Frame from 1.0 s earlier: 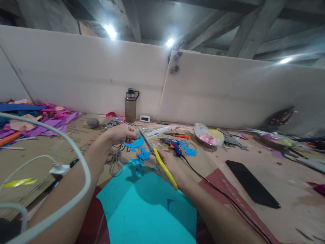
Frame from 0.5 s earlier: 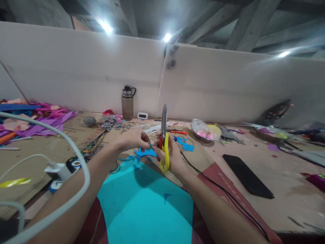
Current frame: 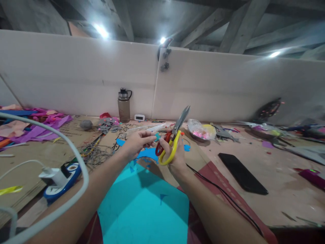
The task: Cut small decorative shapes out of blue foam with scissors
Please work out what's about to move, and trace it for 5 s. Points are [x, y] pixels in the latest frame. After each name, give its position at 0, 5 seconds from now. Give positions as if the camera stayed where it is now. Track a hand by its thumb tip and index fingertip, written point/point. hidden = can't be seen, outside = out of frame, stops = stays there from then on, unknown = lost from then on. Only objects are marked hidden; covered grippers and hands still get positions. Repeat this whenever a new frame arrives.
small teal foam shape: [157, 136] [142, 129]
left hand: [158, 137]/[155, 137] [144, 128]/[139, 130]

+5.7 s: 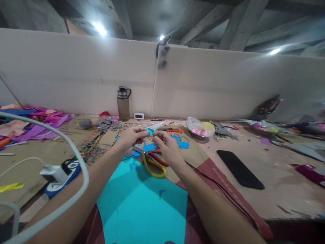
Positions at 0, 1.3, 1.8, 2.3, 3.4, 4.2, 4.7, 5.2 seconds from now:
scissors with yellow and red handles: [151, 161] [151, 161] [151, 161] hidden [141, 185] stops
small teal foam shape: [150, 131] [145, 131] [127, 129] [120, 128] [139, 139] hidden hidden [153, 139]
blue foam piece: [149, 146] [149, 146] [149, 146] [149, 146] [147, 149] [151, 132] [154, 133] [151, 132]
left hand: [152, 132]/[148, 133] [145, 131]/[142, 131] [126, 129]/[126, 128] [121, 126]/[117, 127] [142, 139]/[138, 138] [149, 142]/[144, 134] [153, 148]/[152, 140] [152, 148]/[149, 141]

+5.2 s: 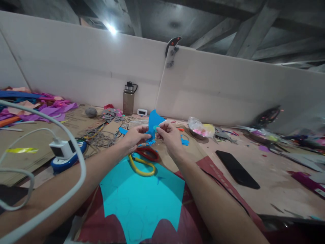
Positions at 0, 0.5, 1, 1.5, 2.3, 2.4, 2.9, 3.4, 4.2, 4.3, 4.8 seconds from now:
blue foam piece: [154, 123] [150, 122] [148, 122] [151, 122] [155, 125] [156, 125] [157, 127] [156, 126] [156, 127] [157, 127] [159, 129]
left hand: [154, 137]/[152, 130] [153, 134]/[151, 133] [156, 134]/[152, 130] [152, 132]/[149, 131] [156, 138]/[153, 131] [155, 137]/[152, 130] [155, 138]/[153, 134] [155, 138]/[152, 133] [153, 136]/[155, 132] [153, 137]/[156, 133] [156, 139]/[159, 135]
right hand: [157, 127]/[160, 127] [157, 128]/[159, 129] [155, 128]/[158, 129] [159, 126]/[158, 127] [160, 126]/[161, 127] [160, 125]/[161, 126] [159, 127]/[161, 128] [159, 128]/[161, 129] [158, 132]/[157, 133] stops

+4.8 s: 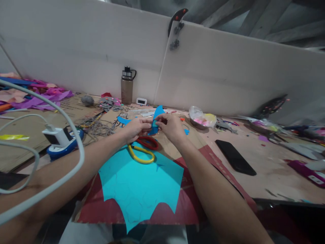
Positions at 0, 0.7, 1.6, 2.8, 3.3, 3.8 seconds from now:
blue foam piece: [158, 117] [154, 114] [156, 112] stops
left hand: [155, 127]/[158, 123] [154, 123]/[153, 122] [155, 121]/[151, 122] [152, 118]/[150, 120] stops
right hand: [156, 122]/[155, 122] [153, 119]/[159, 117] [154, 114]/[158, 124] [154, 118]/[159, 124] unknown

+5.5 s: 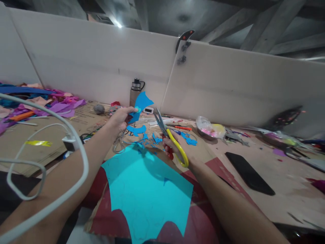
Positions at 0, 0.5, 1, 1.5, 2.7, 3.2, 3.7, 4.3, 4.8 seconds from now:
scissors with yellow and red handles: [169, 138] [169, 142] [169, 140] [168, 142] [174, 121] [166, 130] [171, 130] [178, 130] [169, 132]
small teal foam shape: [138, 109] [151, 120] [152, 120] [151, 122] [153, 119] [160, 123] [168, 127] hidden hidden
blue foam piece: [142, 104] [157, 115] [157, 116] [157, 119] [153, 123] [157, 133] [164, 126] [159, 124] [145, 114]
left hand: [139, 110]/[136, 110] [150, 122]/[148, 122] [153, 123]/[150, 122] [151, 125]/[149, 123] [155, 121]/[153, 122] [156, 136]/[154, 137] [164, 122]/[164, 126] [166, 128]/[161, 131] [149, 118]/[147, 118]
right hand: [162, 140]/[160, 135] [161, 143]/[161, 142] [161, 142]/[160, 141] [160, 142]/[160, 143] [161, 121]/[169, 114] [156, 134]/[160, 122] unknown

